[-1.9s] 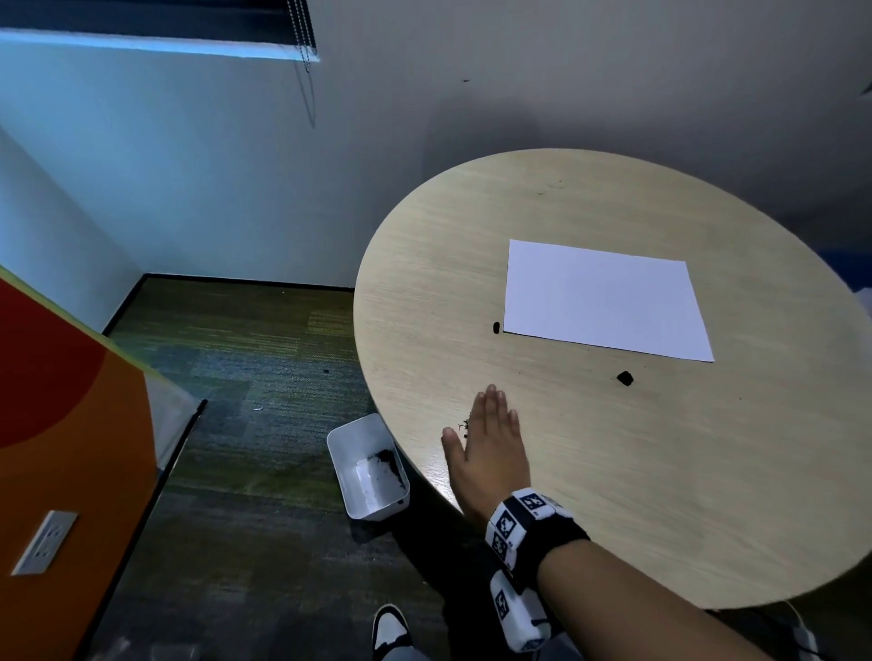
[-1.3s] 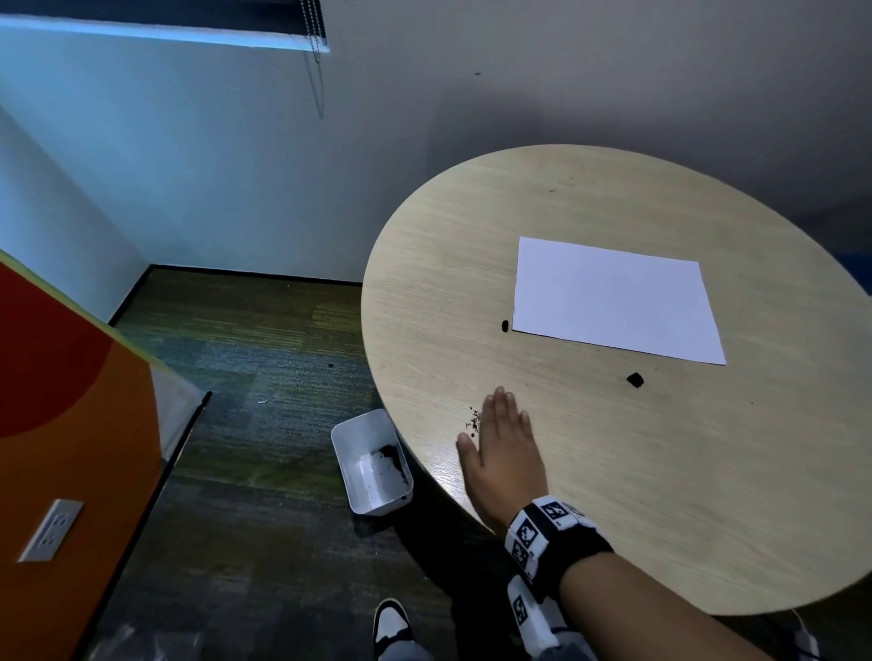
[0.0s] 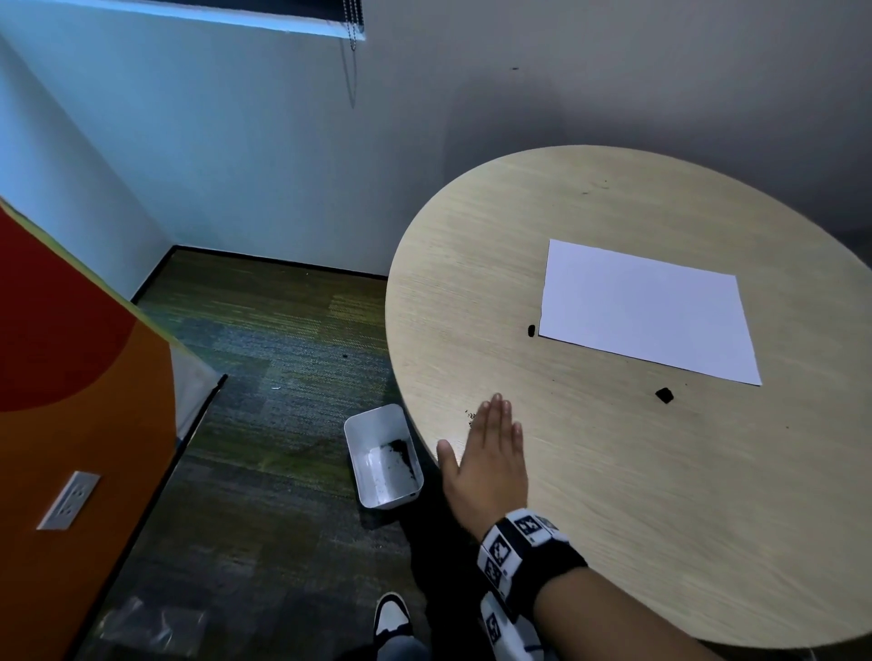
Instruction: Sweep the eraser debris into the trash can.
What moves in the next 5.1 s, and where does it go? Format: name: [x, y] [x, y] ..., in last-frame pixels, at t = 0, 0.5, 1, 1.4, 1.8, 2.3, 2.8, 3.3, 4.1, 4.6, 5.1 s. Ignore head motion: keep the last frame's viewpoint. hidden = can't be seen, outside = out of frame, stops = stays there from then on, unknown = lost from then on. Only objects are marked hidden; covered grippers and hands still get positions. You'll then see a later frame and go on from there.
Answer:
black eraser debris: hidden [470, 418] [460, 415] [451, 411] [451, 411] [451, 411] [451, 411] [444, 408] [436, 405] hidden hidden

